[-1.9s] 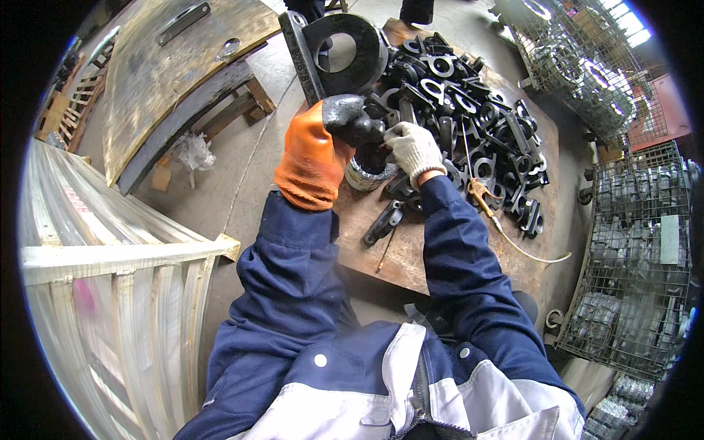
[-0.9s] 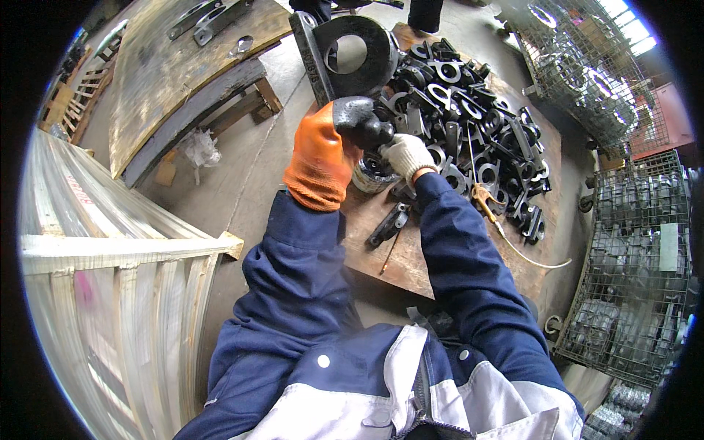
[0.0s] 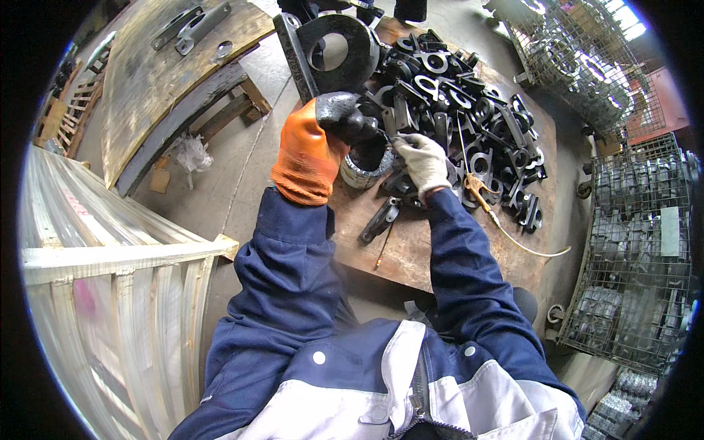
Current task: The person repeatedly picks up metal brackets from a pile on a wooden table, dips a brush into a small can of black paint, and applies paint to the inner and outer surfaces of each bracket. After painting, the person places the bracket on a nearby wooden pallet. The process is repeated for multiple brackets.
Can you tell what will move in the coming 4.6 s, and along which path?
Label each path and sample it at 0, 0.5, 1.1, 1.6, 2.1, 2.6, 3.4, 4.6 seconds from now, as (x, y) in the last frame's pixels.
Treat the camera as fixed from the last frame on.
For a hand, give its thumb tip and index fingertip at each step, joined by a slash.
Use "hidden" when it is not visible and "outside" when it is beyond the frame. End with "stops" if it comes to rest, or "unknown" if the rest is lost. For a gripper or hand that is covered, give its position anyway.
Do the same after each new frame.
thin long-handled paintbrush: (391, 140) (380, 136) (385, 134) (385, 134) (402, 147) (389, 129) (410, 144) (413, 145)
left hand: (333, 106)/(350, 97) (341, 115)/(350, 101) (337, 110)/(349, 100) (324, 106)/(341, 99) (320, 96)/(335, 89) (322, 99)/(341, 96) (344, 110)/(348, 95) (328, 100)/(328, 113)
right hand: (397, 141)/(402, 137) (379, 138)/(388, 139) (385, 140)/(390, 136) (389, 136)/(390, 137) (431, 143)/(424, 142) (389, 125)/(386, 127) (429, 137)/(427, 138) (422, 139)/(417, 138)

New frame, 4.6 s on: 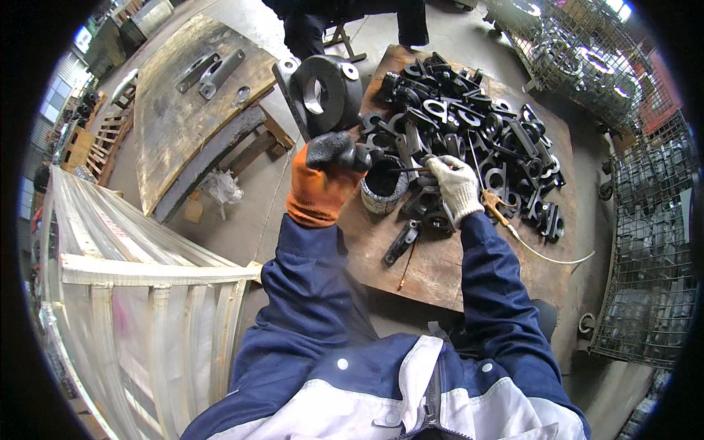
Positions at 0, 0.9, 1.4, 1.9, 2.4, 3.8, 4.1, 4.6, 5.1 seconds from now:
black metal ring bracket: (316, 99) (336, 100) (356, 101) (347, 101) (342, 101) (359, 109) (356, 109) (334, 105) (344, 109)
thin long-handled paintbrush: (424, 168) (492, 187) (493, 173) (480, 172) (464, 198) (500, 205) (485, 208) (491, 197) (552, 183)
left hand: (333, 136)/(334, 148) (344, 137)/(326, 124) (365, 135)/(342, 121) (357, 136)/(335, 121) (346, 141)/(328, 124) (366, 137)/(335, 123) (368, 138)/(337, 123) (356, 141)/(327, 125) (367, 160)/(378, 157)
right hand: (430, 162)/(427, 161) (549, 226)/(540, 207) (550, 214)/(538, 192) (537, 218)/(526, 197) (518, 225)/(507, 212) (535, 256)/(524, 228) (523, 264)/(519, 240) (539, 244)/(538, 231) (605, 211)/(581, 185)

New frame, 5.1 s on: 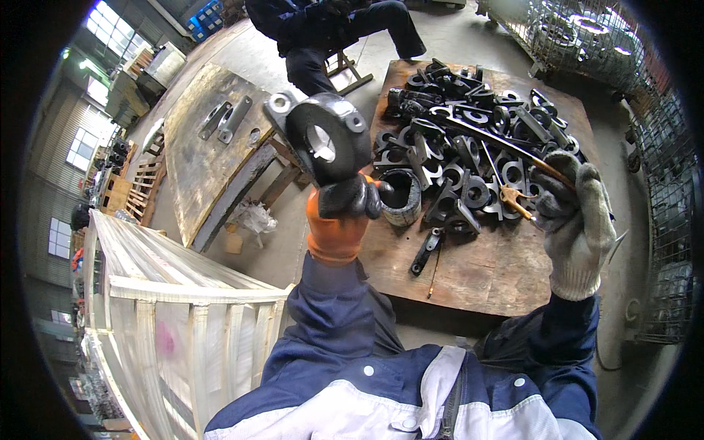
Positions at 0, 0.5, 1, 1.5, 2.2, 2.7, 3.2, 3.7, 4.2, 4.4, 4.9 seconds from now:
black metal ring bracket: (320, 137) (386, 135) (525, 199) (535, 241) (595, 226) (543, 201) (525, 201) (527, 196) (526, 193) (517, 192) (515, 188)
thin long-handled paintbrush: (532, 158) (528, 176) (475, 138) (488, 170) (565, 167) (530, 217) (524, 210) (527, 206) (524, 209) (515, 205) (519, 201)
left hand: (348, 176)/(359, 172) (317, 198)/(321, 193) (391, 253)/(397, 279) (479, 283)/(505, 304) (453, 229)/(479, 255) (415, 214)/(417, 217) (422, 210)/(421, 225) (434, 227)/(433, 235) (433, 226)/(444, 235) (432, 215)/(439, 238) (432, 224)/(439, 252)
right hand: (598, 174)/(567, 153) (609, 200)/(569, 175) (515, 172)/(508, 153) (498, 164)/(489, 160) (582, 173)/(573, 165) (565, 221)/(548, 210) (547, 214)/(536, 199) (554, 217)/(544, 197) (554, 216)/(537, 204) (549, 221)/(536, 206) (561, 205)/(545, 195)

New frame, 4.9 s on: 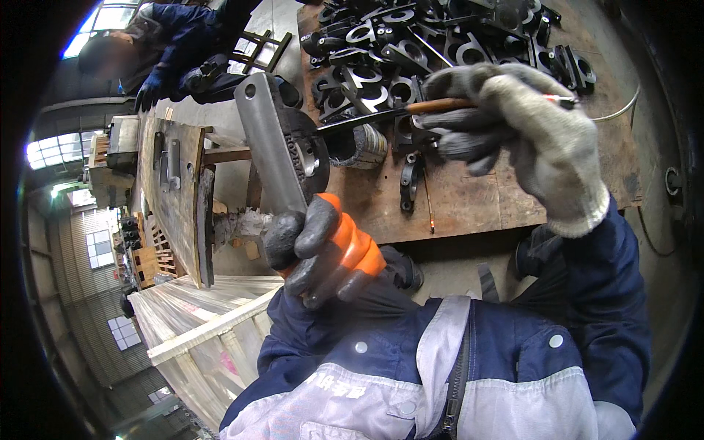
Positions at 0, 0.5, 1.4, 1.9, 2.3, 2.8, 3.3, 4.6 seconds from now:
black metal ring bracket: (283, 152) (277, 150) (183, 224) (181, 233) stops
thin long-handled paintbrush: (431, 107) (510, 32) outside (551, 5) (546, 12) (539, 21) (531, 31) (433, 95)
black metal ring bracket: (410, 183) (410, 183) (410, 183) (410, 183) (405, 178) (395, 196) (395, 188) (283, 201)
left hand: (278, 224)/(297, 257) (374, 193)/(366, 180) (188, 224)/(194, 225) (371, 223)/(359, 231) (410, 201)/(394, 199) (390, 197)/(404, 202) (397, 191)/(405, 193) (298, 253)/(343, 286)
right hand: (507, 84)/(476, 77) (625, 47)/(588, 25) (603, 13)/outside (582, 4)/outside (608, 26)/(591, 21) (577, 13)/(557, 11) (560, 20)/(537, 14) (514, 58)/(467, 45)

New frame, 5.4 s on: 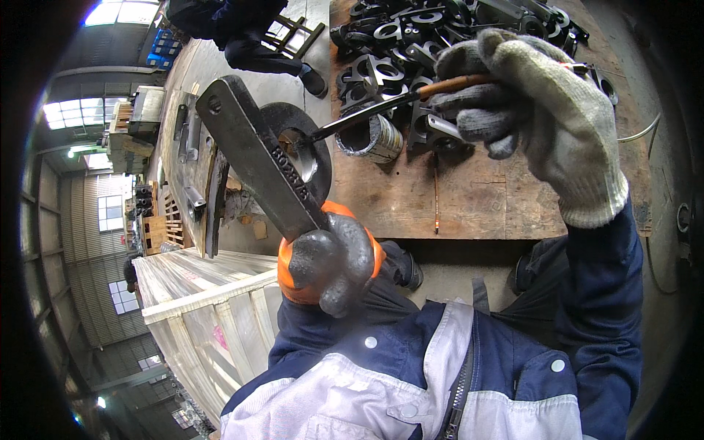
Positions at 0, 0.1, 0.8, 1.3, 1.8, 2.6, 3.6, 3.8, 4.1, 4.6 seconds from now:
thin long-handled paintbrush: (438, 87) (437, 86) (545, 53) (501, 92) (510, 75) (507, 74) (440, 120) (441, 132) (444, 112) (425, 22)
black metal ring bracket: (273, 157) (273, 156) (366, 138) (400, 133) (413, 136) (415, 132) (297, 158) (299, 161) (302, 160) (408, 149)
left hand: (300, 240)/(348, 254) (297, 238)/(352, 246) (417, 196)/(426, 186) (432, 196)/(424, 178) (446, 216)/(439, 194) (450, 209)/(441, 192) (332, 224)/(373, 247) (337, 228)/(381, 250) (338, 225)/(379, 248) (441, 219)/(448, 217)
right hand: (519, 47)/(473, 39) (527, 50)/(481, 37) (583, 30)/(560, 29) (540, 47)/(521, 55) (534, 44)/(514, 52) (532, 41)/(514, 54) (522, 101)/(493, 78) (508, 101)/(481, 83) (505, 84)/(479, 71) (481, 30)/(465, 8)

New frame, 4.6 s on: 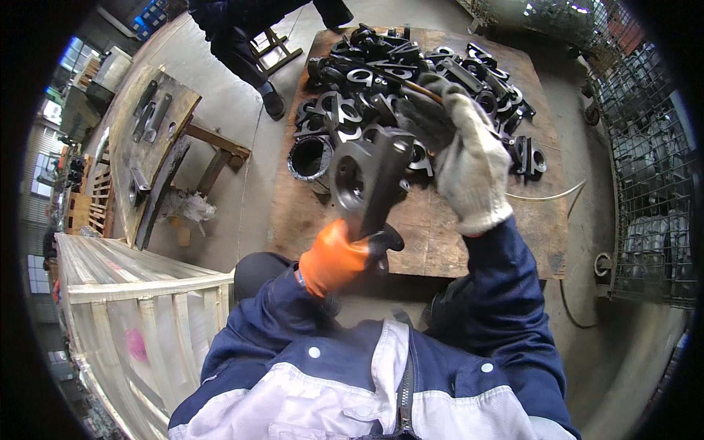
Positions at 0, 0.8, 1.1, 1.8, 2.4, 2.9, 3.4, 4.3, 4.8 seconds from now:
thin long-handled paintbrush: (418, 88) (511, 100) (424, 146) (405, 166) (404, 155) (414, 161) (394, 169) (388, 109) (434, 103)
black metal ring bracket: (370, 179) (345, 159) (307, 155) (314, 163) (321, 161) (326, 165) (329, 169) (337, 184) (284, 156)
left hand: (384, 240)/(388, 241) (369, 210)/(371, 195) (338, 187)/(340, 179) (347, 193)/(348, 190) (354, 199)/(354, 199) (356, 203)/(359, 200) (350, 216)/(364, 217) (369, 237)/(378, 223) (315, 191)/(337, 189)
right hand: (455, 105)/(449, 85) (575, 117)/(553, 98) (490, 138)/(470, 125) (444, 144)/(425, 137) (449, 153)/(423, 139) (454, 149)/(432, 137) (426, 175)/(409, 157) (345, 201)/(366, 153) (371, 180)/(401, 130)

